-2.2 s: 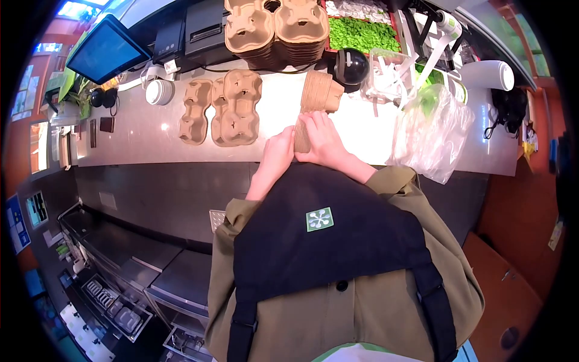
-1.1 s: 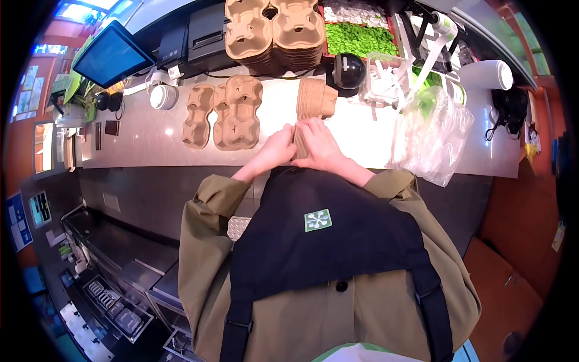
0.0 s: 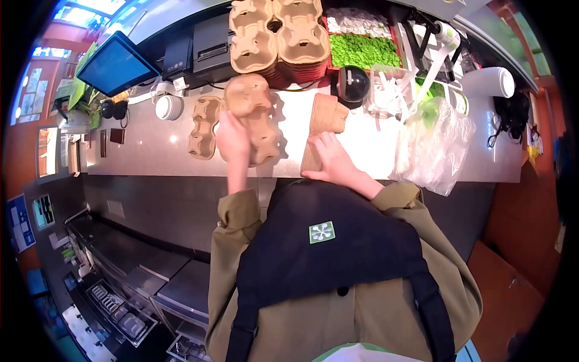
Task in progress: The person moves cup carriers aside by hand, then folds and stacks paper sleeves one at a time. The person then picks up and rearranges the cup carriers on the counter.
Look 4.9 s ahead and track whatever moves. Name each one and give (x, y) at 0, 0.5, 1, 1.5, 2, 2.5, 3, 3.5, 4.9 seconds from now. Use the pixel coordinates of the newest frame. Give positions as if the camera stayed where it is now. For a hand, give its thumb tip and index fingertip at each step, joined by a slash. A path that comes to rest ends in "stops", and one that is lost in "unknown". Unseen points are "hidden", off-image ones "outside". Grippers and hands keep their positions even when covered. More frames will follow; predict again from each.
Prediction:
brown pulp two-cup carrier: (204, 128) (204, 128) (204, 128) (204, 128) (204, 128) (204, 128) (209, 121) (274, 121) (271, 89)
brown pulp two-cup carrier: (228, 128) (228, 128) (228, 128) (231, 134) (240, 130) (241, 23) (251, 33) stops
brown pulp two-cup carrier: (247, 125) (247, 125) (247, 125) (249, 132) (269, 10) (292, 1) stops
brown pulp two-cup carrier: (253, 119) (273, 35) (280, 35) stops
left hand: (230, 113)/(230, 120) (278, 9)/(276, 11) (209, 102)/(208, 101) (217, 131)/(217, 131) (254, 143)/(228, 125) (251, 24)/outside (214, 129)/(190, 118) (261, 164)/(256, 109) (300, 102)/(289, 86)
right hand: (306, 170)/(312, 139) (337, 68)/(343, 45) (287, 107)/(278, 94) (252, 135)/(233, 127) (276, 22)/outside (285, 2)/outside (361, 57)/(360, 41) (361, 81)/(356, 68) (313, 99)/(333, 73)

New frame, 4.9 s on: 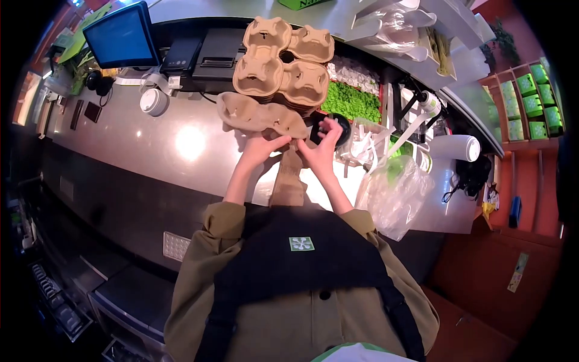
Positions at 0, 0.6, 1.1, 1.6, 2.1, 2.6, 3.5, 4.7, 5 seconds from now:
nested stack of brown pulp cup carriers: (289, 176) (293, 170) (291, 171) (288, 175) (287, 174) (286, 175) (288, 173) (280, 174) (277, 179)
brown pulp two-cup carrier: (262, 117) (314, 59) (309, 72) stops
left hand: (290, 138)/(283, 120) (282, 127)/(278, 132) (292, 140)/(293, 129) (279, 141)/(281, 135) (276, 141)/(277, 135) (274, 143)/(276, 136) (273, 208)/(271, 205) (260, 209)/(259, 205) (255, 205)/(255, 201)
right hand: (301, 138)/(324, 119) (335, 70)/(331, 71) (294, 140)/(300, 126) (278, 155)/(284, 136) (276, 155)/(283, 137) (272, 157)/(280, 137) (290, 150)/(293, 134) (282, 151)/(288, 136) (282, 151)/(290, 135)

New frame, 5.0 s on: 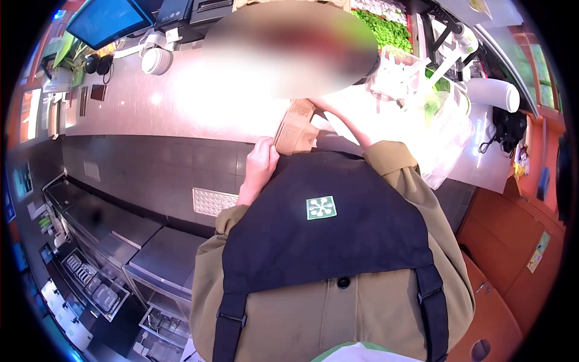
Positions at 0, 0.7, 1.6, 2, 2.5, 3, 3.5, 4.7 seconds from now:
nested stack of brown pulp cup carriers: (299, 116) (307, 108) (305, 109) (314, 107) (316, 108) (321, 104) stops
brown pulp two-cup carrier: hidden hidden hidden hidden (296, 106) (238, 96) (215, 84) (215, 84)
left hand: (275, 147)/(275, 142) (292, 108)/(292, 108) (301, 118)/(283, 92) (304, 105)/(290, 92) (300, 103)/(292, 96) (231, 92)/(232, 87) (311, 105)/(301, 99) (251, 77)/(232, 67)
right hand: (302, 83)/(309, 65) (297, 80)/(298, 63) (312, 90)/(312, 66) (314, 76)/(315, 60) (313, 78)/(316, 62) (308, 77)/(309, 62) (308, 76)/(310, 61) (315, 76)/(316, 62)

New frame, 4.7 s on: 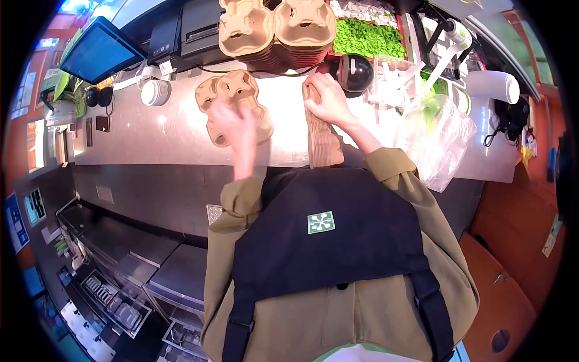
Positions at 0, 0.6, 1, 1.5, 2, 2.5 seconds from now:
brown pulp two-cup carrier: hidden hidden (308, 125) (307, 126) (298, 124) (268, 120)
left hand: (247, 106)/(228, 97) (314, 126)/(303, 118) (302, 138)/(301, 137) (314, 174)/(311, 166) (283, 164)/(280, 157) (316, 169)/(312, 161)
right hand: (309, 98)/(309, 84) (309, 99)/(309, 85) (313, 104)/(317, 76) (317, 173)/(316, 128) (323, 171)/(321, 130) (316, 173)/(319, 129)

